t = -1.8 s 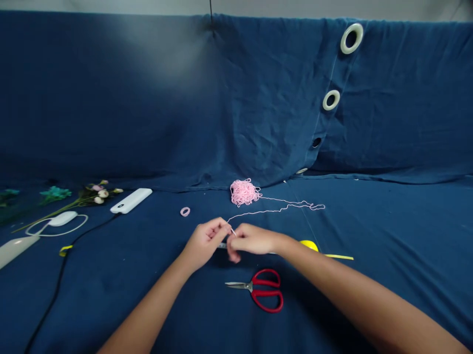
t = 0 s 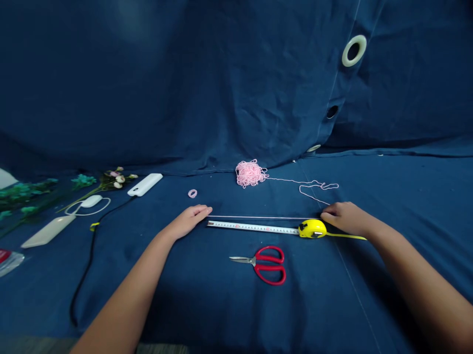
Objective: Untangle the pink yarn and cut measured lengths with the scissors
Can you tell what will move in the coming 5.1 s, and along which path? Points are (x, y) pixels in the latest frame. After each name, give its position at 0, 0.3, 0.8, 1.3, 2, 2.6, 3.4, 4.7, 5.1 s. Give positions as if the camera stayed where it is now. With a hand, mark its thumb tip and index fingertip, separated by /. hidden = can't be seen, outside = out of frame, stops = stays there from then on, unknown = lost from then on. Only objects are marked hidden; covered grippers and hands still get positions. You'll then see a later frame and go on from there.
left hand: (213, 209)/(205, 220) (212, 208)/(207, 219) (213, 218)/(210, 224) (214, 216)/(212, 221) (214, 227)/(209, 229) (214, 227)/(208, 230) (215, 228)/(209, 231) (226, 223)/(224, 227) (223, 221)/(227, 220)
right hand: (319, 213)/(321, 222) (322, 214)/(323, 222) (326, 219)/(328, 223) (326, 218)/(329, 223) (297, 227)/(299, 227) (308, 227)/(311, 227) (306, 225)/(308, 227) (323, 209)/(316, 217) (322, 222)/(315, 218)

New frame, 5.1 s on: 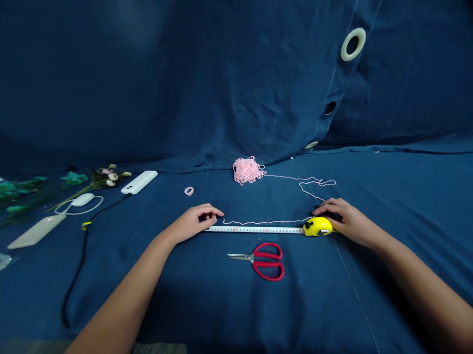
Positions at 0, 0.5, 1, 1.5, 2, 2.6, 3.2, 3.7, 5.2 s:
red-handled scissors: (260, 260) (260, 260) (260, 260) (260, 260) (260, 260) (260, 260) (260, 260) (253, 271) (263, 234)
left hand: (220, 220)/(225, 218) (221, 215)/(220, 219) (210, 211)/(208, 219) (208, 223)/(202, 230) (211, 222)/(206, 228) (295, 224)/(296, 224) (295, 218)/(292, 221) (244, 206)/(248, 211) (250, 210)/(251, 219)
right hand: (320, 218)/(312, 214) (318, 219)/(311, 213) (318, 213)/(317, 216) (320, 221)/(318, 222) (320, 224)/(317, 225) (322, 215)/(317, 218) (298, 253)/(299, 257) (267, 281)/(264, 272) (264, 227)/(253, 252)

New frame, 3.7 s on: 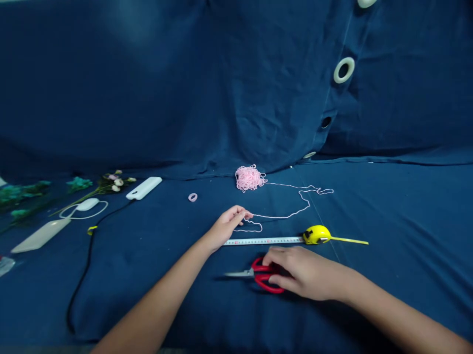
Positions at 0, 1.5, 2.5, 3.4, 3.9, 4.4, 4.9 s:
red-handled scissors: (257, 273) (266, 238) (281, 231) (275, 234) (277, 234) (290, 221) (262, 268)
left hand: (249, 211)/(251, 216) (255, 214)/(255, 223) (228, 198)/(229, 205) (191, 193)/(184, 191) (215, 204)/(214, 207) (244, 211)/(246, 212) (227, 207)/(228, 204)
right hand: (271, 283)/(267, 274) (268, 230)/(257, 255) (283, 231)/(271, 245) (266, 236)/(269, 246) (269, 232)/(269, 244) (283, 220)/(273, 219) (263, 279)/(267, 282)

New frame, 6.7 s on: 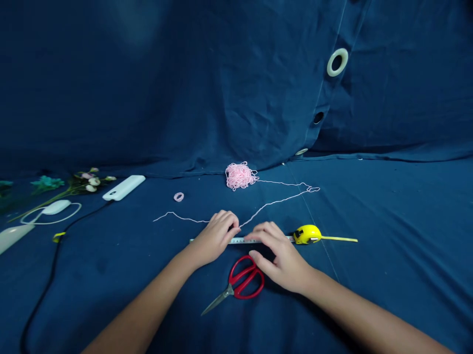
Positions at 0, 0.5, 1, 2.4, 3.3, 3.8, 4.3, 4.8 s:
left hand: (238, 228)/(236, 233) (238, 224)/(242, 232) (192, 214)/(184, 232) (192, 216)/(189, 227) (194, 214)/(192, 224) (196, 216)/(198, 225) (199, 227)/(199, 229) (201, 234)/(200, 236)
right hand: (254, 253)/(245, 242) (260, 239)/(270, 253) (285, 220)/(301, 233) (294, 212)/(300, 221) (311, 198)/(314, 210) (315, 198)/(319, 210) (312, 209)/(316, 218) (314, 220)/(316, 225)

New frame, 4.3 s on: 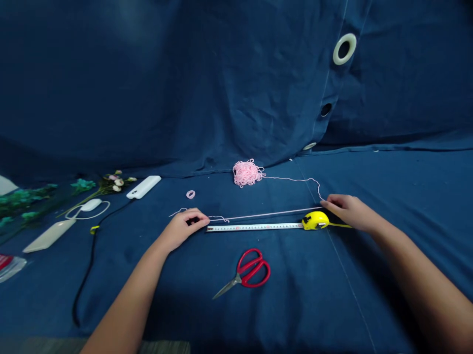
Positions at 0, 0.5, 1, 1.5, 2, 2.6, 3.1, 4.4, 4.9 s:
red-handled scissors: (245, 274) (245, 274) (245, 274) (245, 274) (245, 274) (238, 279) (265, 244) (268, 239) (269, 237)
left hand: (209, 221)/(209, 223) (211, 227)/(211, 229) (210, 226)/(210, 227) (297, 219)/(299, 212) (274, 206)/(273, 209) (240, 207)/(243, 206) (242, 209)/(244, 208) (244, 210)/(246, 216) (248, 215)/(250, 217)
right hand: (319, 203)/(324, 212) (322, 215)/(324, 219) (318, 206)/(325, 215) (315, 196)/(323, 207) (299, 208)/(296, 206) (245, 296)/(245, 272) (255, 253)/(267, 261) (256, 239)/(269, 256) (257, 235)/(270, 253)

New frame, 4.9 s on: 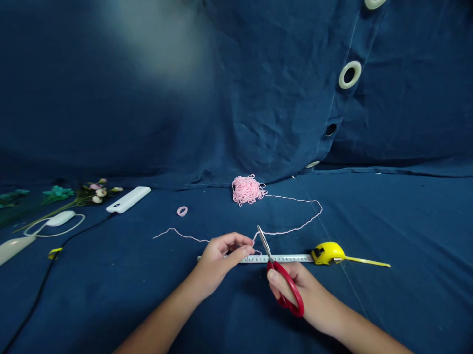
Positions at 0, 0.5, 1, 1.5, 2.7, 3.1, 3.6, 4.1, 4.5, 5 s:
red-handled scissors: (277, 274) (278, 274) (276, 290) (276, 285) (276, 289) (278, 287) (282, 276) (283, 275) (282, 276) (316, 257)
left hand: (253, 246)/(254, 247) (257, 250)/(259, 244) (245, 242)/(245, 253) (250, 244)/(261, 236) (264, 260)/(266, 268) (256, 248)/(261, 260) (262, 256)/(267, 269) (263, 259)/(268, 268) (258, 247)/(260, 260) (248, 242)/(251, 253)
right hand: (266, 275)/(280, 301) (266, 277)/(280, 301) (264, 291)/(275, 314) (263, 292)/(280, 313) (262, 308)/(283, 319) (261, 310)/(267, 312) (287, 268)/(273, 305) (286, 269)/(272, 299) (290, 270)/(273, 297) (324, 249)/(291, 272)

